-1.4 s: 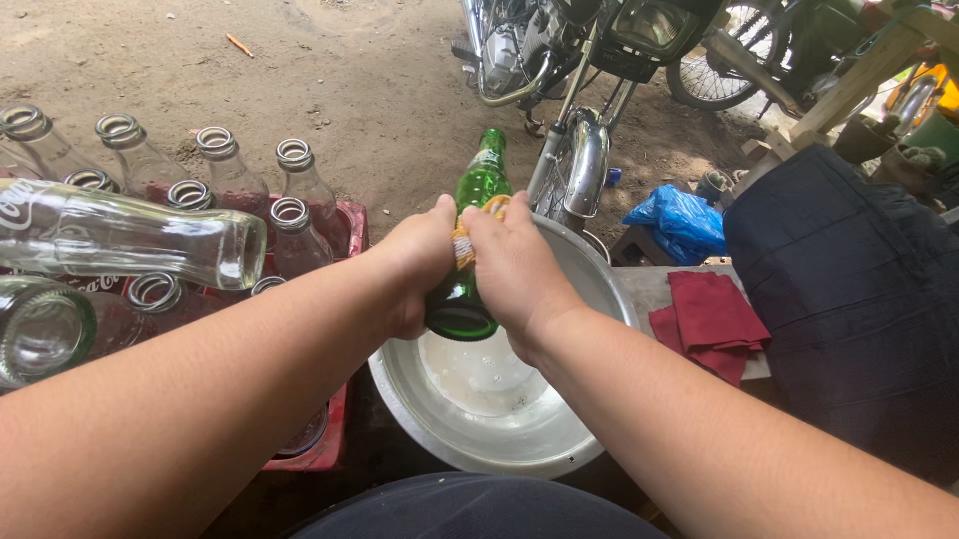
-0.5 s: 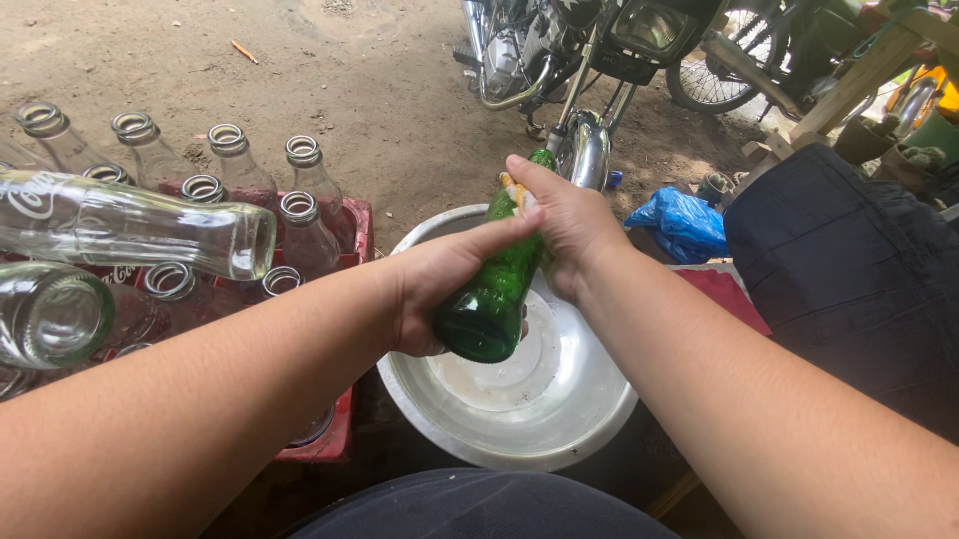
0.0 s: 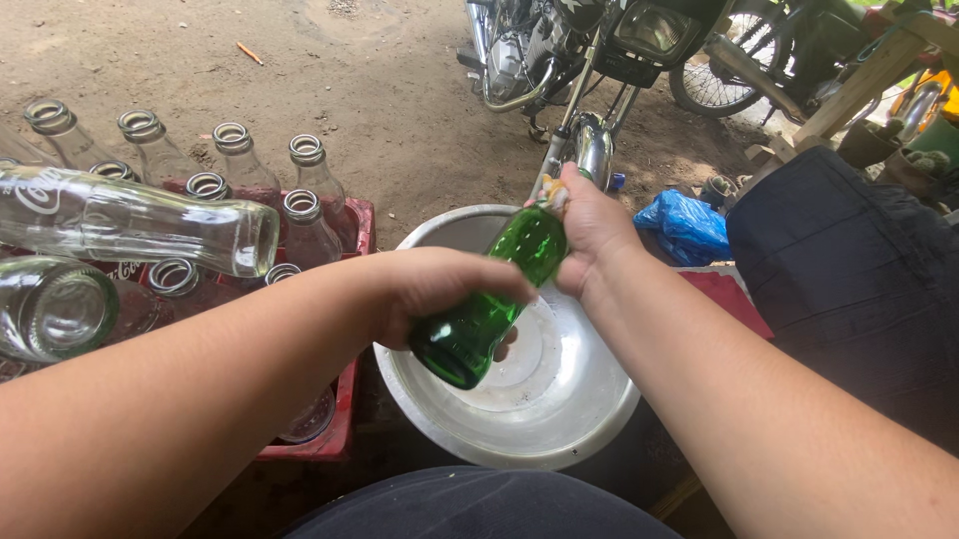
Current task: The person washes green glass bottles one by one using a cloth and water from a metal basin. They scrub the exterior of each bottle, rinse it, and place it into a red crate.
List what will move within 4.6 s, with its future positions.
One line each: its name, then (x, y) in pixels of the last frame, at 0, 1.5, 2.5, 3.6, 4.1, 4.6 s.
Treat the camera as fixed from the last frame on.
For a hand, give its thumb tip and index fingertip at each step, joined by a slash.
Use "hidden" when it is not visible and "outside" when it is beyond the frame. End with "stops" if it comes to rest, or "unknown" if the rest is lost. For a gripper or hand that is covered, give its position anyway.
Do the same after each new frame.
green glass Sprite bottle: (502, 280) (489, 279) (498, 260) (495, 195) (530, 160) (550, 179)
yellow and white striped cloth: (551, 195) (555, 204) (541, 189) (477, 267) (560, 277) (556, 292)
left hand: (531, 296)/(520, 315) (491, 335)/(478, 297) (524, 292)/(516, 288) (525, 156)/(546, 212) (573, 210)/(549, 170) (602, 161)/(568, 145)
right hand: (570, 158)/(542, 180) (559, 171)/(550, 180) (566, 160)/(535, 179) (486, 259)/(517, 197) (573, 227)/(538, 223) (581, 236)/(551, 237)

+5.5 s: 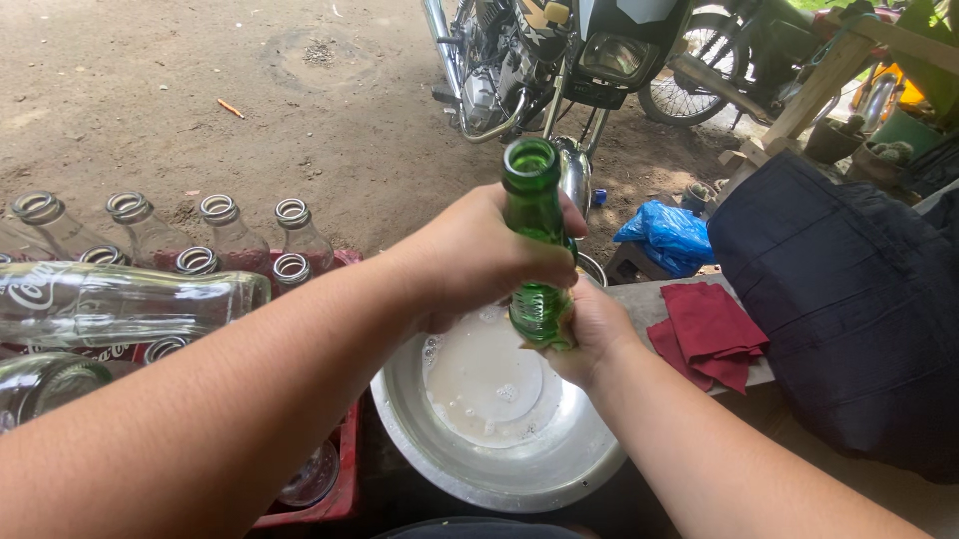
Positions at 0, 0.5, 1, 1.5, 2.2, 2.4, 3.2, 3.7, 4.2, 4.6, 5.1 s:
green glass Sprite bottle: (536, 247) (539, 188) (469, 194) (485, 268) (474, 303) (479, 306) (492, 304) (480, 328) (521, 344) (542, 352) (550, 354)
yellow and white striped cloth: (551, 341) (504, 354) (520, 258) (491, 249) (571, 213) (584, 212) (589, 215) (549, 249) (568, 246) (581, 268) (589, 241)
left hand: (571, 278)/(579, 234) (547, 290)/(527, 213) (504, 217)/(467, 218) (502, 329)/(455, 266) (456, 355)/(471, 350) (467, 351)/(477, 368) (450, 338)/(476, 352) (449, 407)/(429, 323) (549, 393)/(534, 399) (583, 407)/(556, 399) (627, 383)/(588, 405)
right hand: (552, 260)/(525, 264) (515, 266)/(477, 276) (537, 228)/(512, 222) (479, 204)/(503, 173) (600, 139)/(587, 179) (614, 133)/(598, 179) (619, 169)/(594, 185) (568, 208)/(557, 224) (585, 195)/(578, 219) (581, 214)/(586, 235) (609, 197)/(588, 225)

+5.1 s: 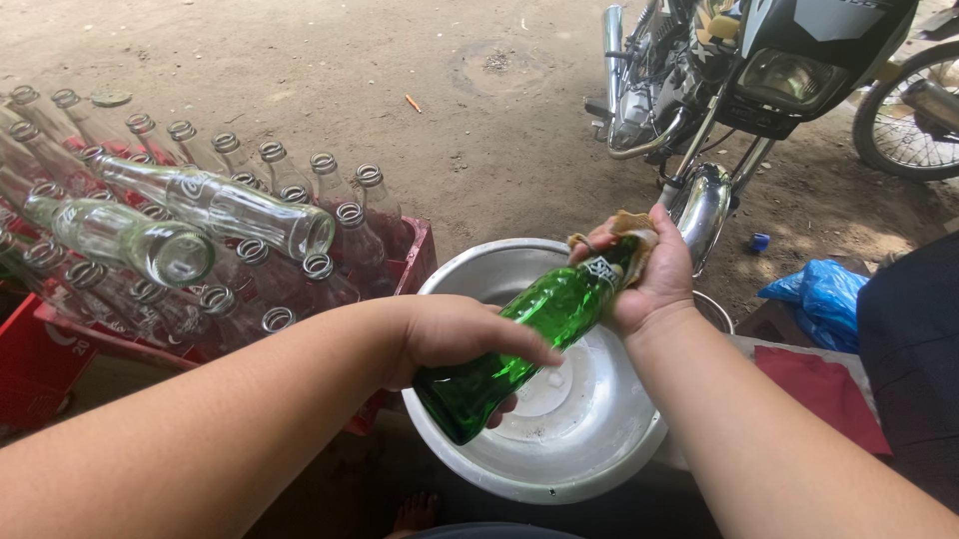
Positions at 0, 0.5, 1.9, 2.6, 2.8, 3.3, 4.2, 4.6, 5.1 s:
green glass Sprite bottle: (530, 332) (517, 301) (505, 230) (315, 175) (210, 143) outside outside outside outside
yellow and white striped cloth: (625, 243) (541, 244) (548, 315) (463, 181) (389, 157) (214, 112) outside outside outside
left hand: (561, 362)/(537, 382) (533, 256)/(542, 306) (546, 191)/(511, 191) (311, 136)/(322, 137) (193, 100)/(217, 93) outside outside outside outside
right hand: (660, 201)/(621, 224) (555, 213)/(514, 237) (559, 261)/(522, 265) (464, 174)/(454, 179) (383, 142)/(381, 141) (188, 77)/(199, 71) outside outside outside

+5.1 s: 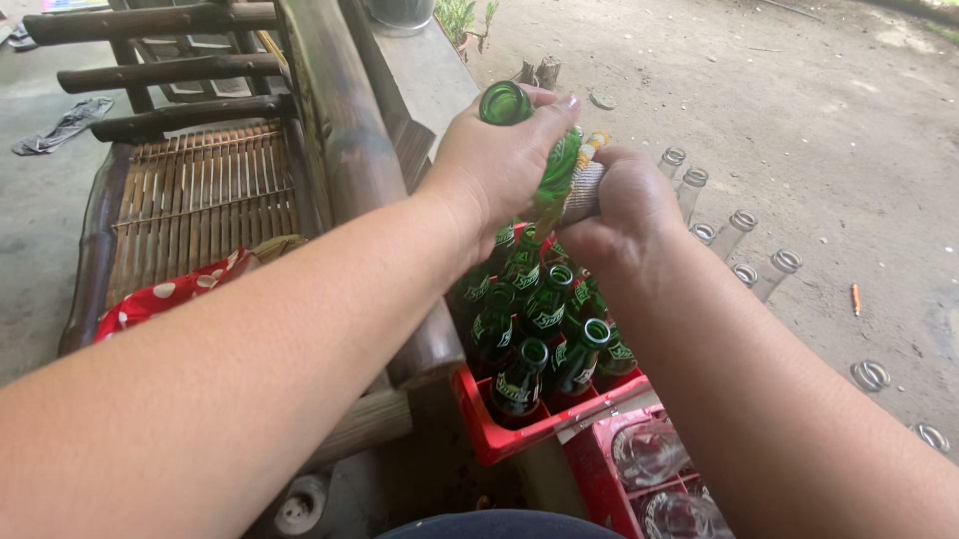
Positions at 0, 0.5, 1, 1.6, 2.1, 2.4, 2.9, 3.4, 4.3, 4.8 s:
green glass Sprite bottle: (539, 157) (556, 168) (571, 190) (559, 209) (549, 230) stops
green glass Sprite bottle: hidden (509, 263) (509, 263) (509, 263) (509, 263) (509, 263) (509, 263) (496, 267) (504, 244) (517, 167)
yellow and white striped cloth: (580, 187) (578, 206) (577, 210) (562, 215) (553, 234) (548, 236) (554, 224) (552, 240) (548, 253) (554, 252)
left hand: (576, 102)/(569, 114) (576, 112)/(536, 140) (592, 137)/(564, 146) (580, 170)/(559, 186) (546, 218)/(542, 192) (541, 216)/(539, 208) (521, 208)/(526, 188) (492, 258)/(495, 249) (522, 206)/(488, 214) (499, 53)/(493, 88)
right hand: (598, 146)/(548, 142) (591, 169)/(559, 172) (589, 174)/(555, 171) (583, 173)/(546, 174) (557, 193)/(535, 191) (557, 190)/(533, 192) (571, 188)/(555, 189) (559, 198)/(532, 193) (556, 218)/(542, 210) (565, 207)/(537, 203)

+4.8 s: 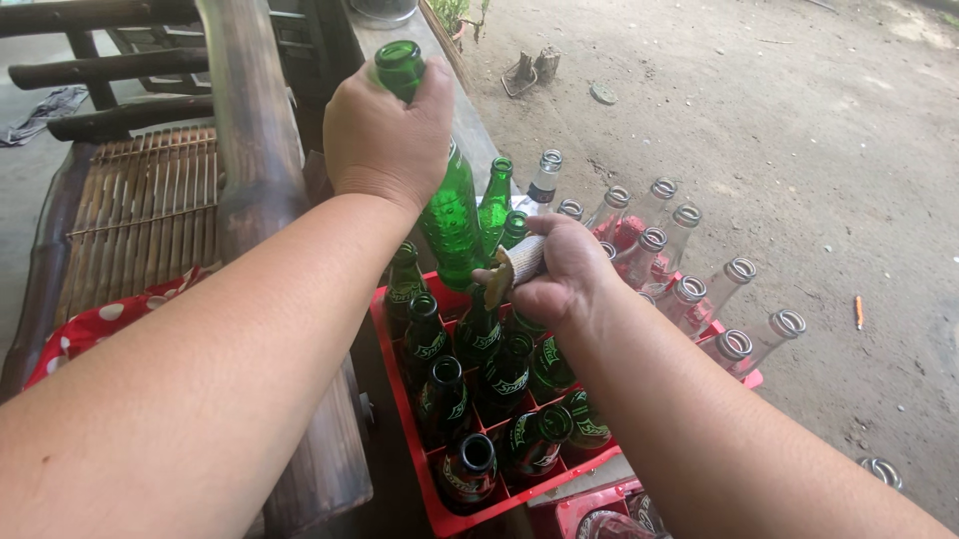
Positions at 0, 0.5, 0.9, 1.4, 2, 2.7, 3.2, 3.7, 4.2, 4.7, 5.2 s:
green glass Sprite bottle: (437, 187) (447, 147) (435, 167) (433, 201) (464, 235) outside outside outside outside outside outside
yellow and white striped cloth: (515, 265) (512, 265) (493, 279) (511, 306) (560, 349) outside outside outside outside outside outside
left hand: (433, 57)/(434, 93) outside/(459, 28) (447, 25)/(464, 80) (418, 46)/(446, 93) (402, 57)/(463, 100) (726, 398)/(735, 333) outside outside outside outside outside
right hand: (526, 217)/(499, 212) (517, 191)/(477, 206) (500, 205)/(465, 208) (521, 240)/(484, 239) (588, 278)/(547, 271) outside outside outside outside outside outside

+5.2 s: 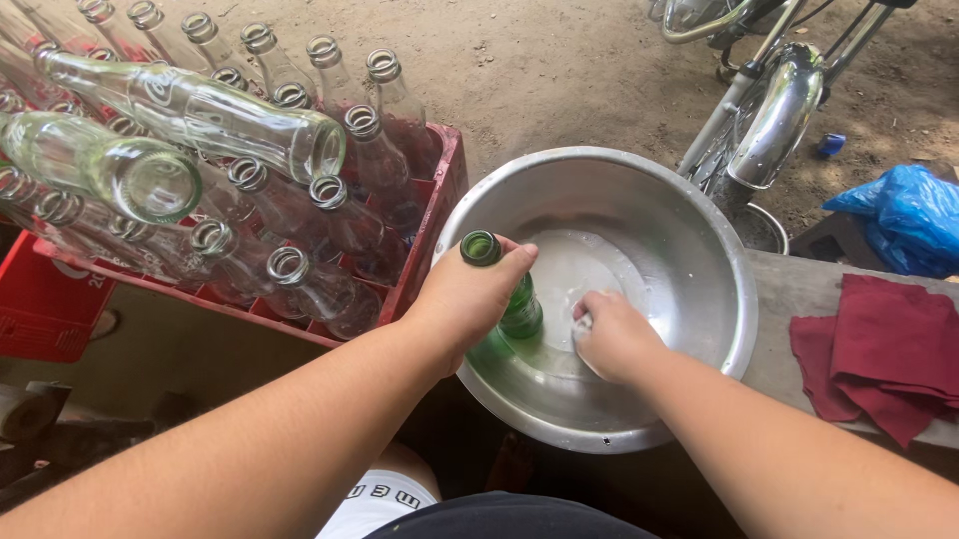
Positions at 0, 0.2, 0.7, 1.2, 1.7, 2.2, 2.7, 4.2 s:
green glass Sprite bottle: (506, 295) (510, 293) (504, 282) (502, 244) (534, 217) (573, 212) (579, 154) (596, 262)
yellow and white striped cloth: (584, 329) (590, 320) (588, 266) (552, 206) (580, 184) (614, 291) (584, 300) (669, 151)
left hand: (533, 248)/(528, 264) (534, 251)/(526, 263) (525, 241)/(518, 247) (486, 174)/(510, 211) (500, 122)/(539, 174) (571, 126)/(589, 156) (631, 210)/(621, 198) (614, 222)/(603, 254)
right hand: (581, 331)/(579, 313) (589, 283)/(581, 293) (611, 222)/(593, 229) (533, 213)/(520, 216) (596, 188)/(575, 196) (634, 224)/(587, 235) (612, 230)/(577, 236) (641, 160)/(667, 152)

